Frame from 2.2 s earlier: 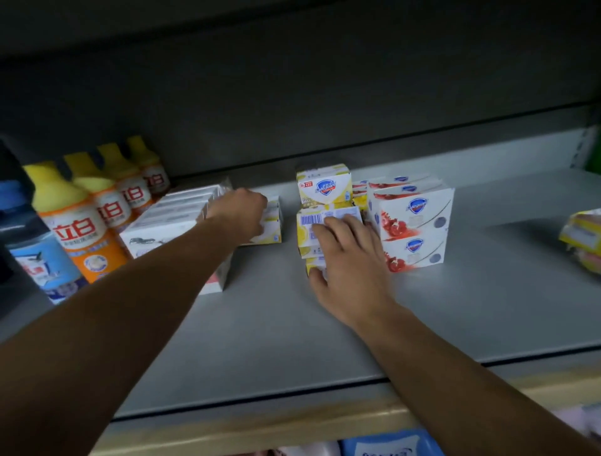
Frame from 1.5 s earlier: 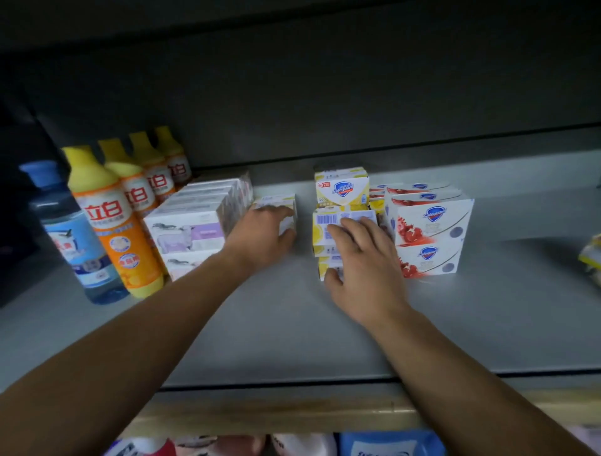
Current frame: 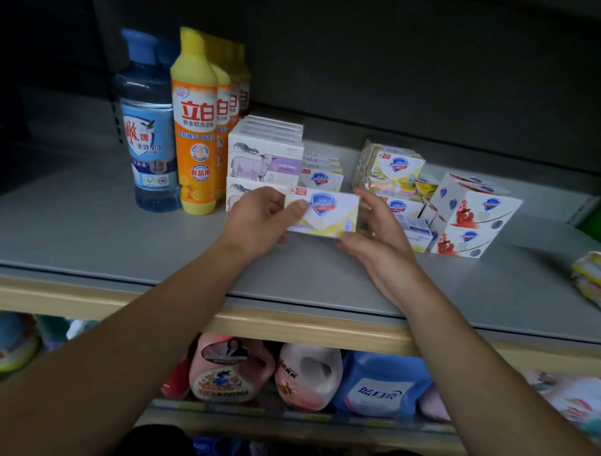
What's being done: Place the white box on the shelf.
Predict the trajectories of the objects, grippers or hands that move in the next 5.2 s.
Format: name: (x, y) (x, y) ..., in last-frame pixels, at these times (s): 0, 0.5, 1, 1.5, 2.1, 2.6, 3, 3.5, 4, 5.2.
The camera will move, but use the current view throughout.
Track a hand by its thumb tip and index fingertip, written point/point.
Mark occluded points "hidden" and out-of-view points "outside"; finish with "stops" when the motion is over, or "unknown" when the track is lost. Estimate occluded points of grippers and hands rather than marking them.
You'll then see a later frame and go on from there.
white and yellow soap box: (321, 212) (320, 217) (329, 213) (317, 216) (328, 234) (332, 182) (320, 186) stops
white and yellow soap box: (414, 234) (414, 234) (414, 234) (414, 234) (414, 234) (414, 234) (414, 234) (414, 234) (414, 234) (375, 234)
left hand: (305, 201)/(289, 209) (294, 183)/(296, 219) (305, 212)/(309, 185) (300, 211)/(304, 201) (314, 212)/(308, 211) (266, 236)/(254, 233) (264, 235)/(254, 232) (269, 236)/(260, 230) (362, 250)/(360, 222) (376, 233)/(361, 234)
right hand: (339, 242)/(349, 195) (344, 217)/(342, 221) (343, 231)/(350, 208) (331, 242)/(344, 208) (333, 235)/(340, 197) (334, 183)/(336, 161) (319, 182)/(315, 168) (342, 215)/(348, 190) (428, 272)/(442, 266) (386, 248)/(389, 207)

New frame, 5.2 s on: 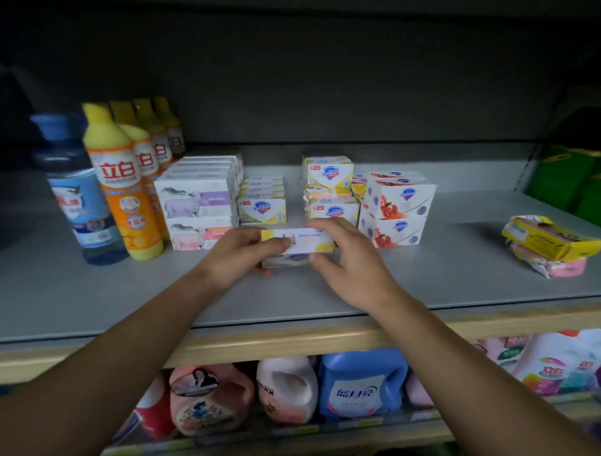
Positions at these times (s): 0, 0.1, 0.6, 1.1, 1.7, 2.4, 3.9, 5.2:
white and yellow soap box: (297, 245) (279, 241) (243, 240) (245, 241) (242, 243) (273, 247) (261, 214) (261, 214)
white and yellow soap box: (333, 211) (333, 211) (333, 211) (333, 211) (333, 211) (333, 211) (333, 211) (283, 244)
left hand: (293, 245)/(289, 247) (264, 236)/(268, 239) (220, 227)/(226, 235) (222, 233)/(227, 227) (223, 247)/(221, 233) (235, 257)/(232, 242) (244, 269)/(243, 244) (271, 239)/(272, 228)
right hand: (310, 256)/(306, 218) (291, 246)/(290, 213) (257, 258)/(263, 216) (262, 245)/(268, 221) (260, 264)/(255, 228) (279, 246)/(292, 215) (327, 265)/(338, 250) (322, 267)/(336, 228)

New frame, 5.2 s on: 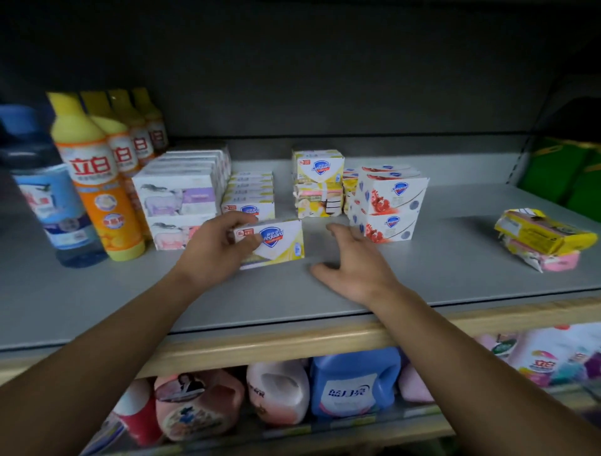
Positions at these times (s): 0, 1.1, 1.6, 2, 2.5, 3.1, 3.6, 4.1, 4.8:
white and yellow soap box: (269, 243) (243, 240) (237, 234) (230, 237) (252, 249) (249, 223) stops
left hand: (257, 237)/(258, 225) (212, 239)/(216, 225) (214, 239)/(216, 220) (202, 239)/(209, 217) (227, 245)/(226, 229) (213, 272)/(198, 277) (214, 271)/(202, 276) (282, 234)/(279, 213) (321, 204)/(311, 182)
right hand: (311, 265)/(325, 224) (260, 229)/(260, 215) (259, 244)/(260, 222) (252, 259)/(249, 225) (257, 252)/(257, 219) (253, 225)/(251, 205) (253, 229)/(255, 198) (319, 261)/(325, 242) (322, 258)/(327, 240)

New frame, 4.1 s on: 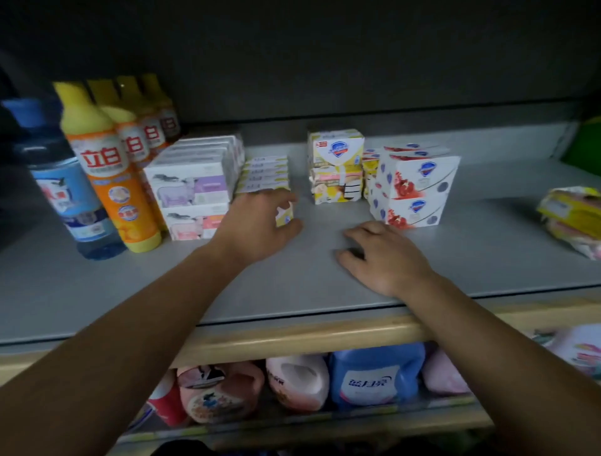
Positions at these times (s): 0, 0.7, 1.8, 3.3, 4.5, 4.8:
crumpled yellow and white soap packet: (336, 185) (341, 186) (295, 231) outside (571, 191) (571, 191)
left hand: (296, 222)/(293, 200) (338, 189)/(327, 166) (283, 231)/(282, 247) (453, 283)/(431, 246) (287, 255)/(278, 237) (261, 255)/(255, 253)
right hand: (337, 250)/(343, 230) (340, 247)/(346, 227) (308, 266)/(314, 197) outside (328, 195)/(339, 157) (310, 166)/(318, 130)

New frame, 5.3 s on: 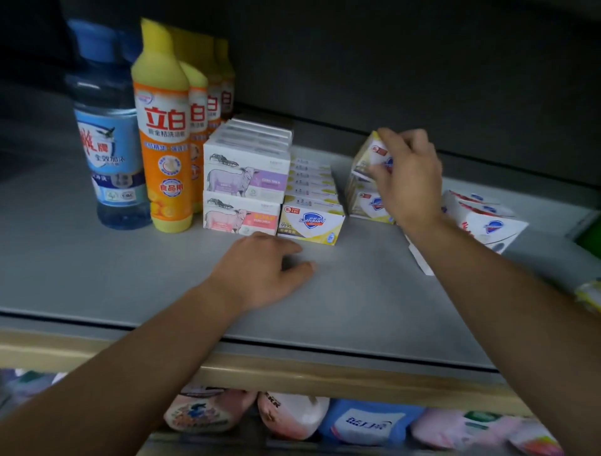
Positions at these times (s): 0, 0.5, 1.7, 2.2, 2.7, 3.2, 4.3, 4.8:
white and yellow soap box: (383, 160) (317, 250) (311, 243) (317, 242) (337, 254) (334, 153) (315, 162) (315, 162)
left hand: (312, 263)/(298, 259) (299, 248)/(306, 246) (289, 233)/(298, 219) (294, 244)/(299, 222) (300, 236)/(303, 245) (294, 274)/(291, 260) (294, 275)/(293, 255) (380, 236)/(387, 205)
right hand: (376, 167)/(384, 131) (299, 260)/(310, 216) (325, 262)/(348, 219) (333, 265)/(343, 228) (345, 261)/(346, 226) (343, 154)/(344, 127) (371, 253)/(374, 228) (375, 279)/(371, 259)

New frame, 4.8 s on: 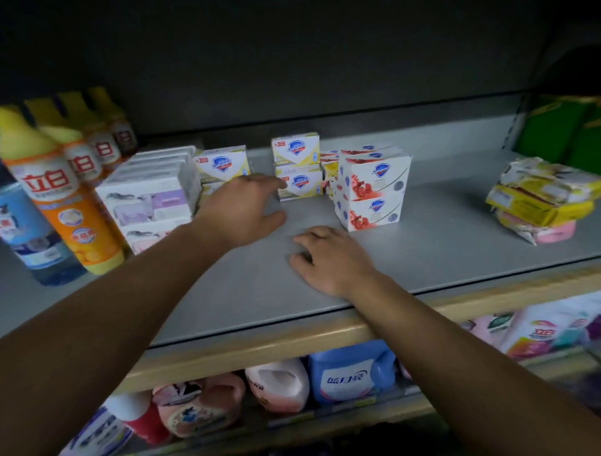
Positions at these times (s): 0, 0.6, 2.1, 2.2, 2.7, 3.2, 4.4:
white and yellow soap box: (300, 183) (300, 186) (220, 244) (219, 242) (220, 240) (220, 241) (229, 162)
left hand: (281, 214)/(283, 184) (299, 188)/(285, 165) (188, 236)/(197, 228) (193, 240)/(196, 232) (184, 237)/(187, 234) (190, 237)/(194, 236) (202, 267)/(202, 254)
right hand: (294, 252)/(295, 235) (295, 252)/(294, 233) (237, 239)/(233, 218) (236, 253)/(228, 209) (243, 251)/(240, 217) (239, 250)/(239, 216) (231, 164)/(228, 136)

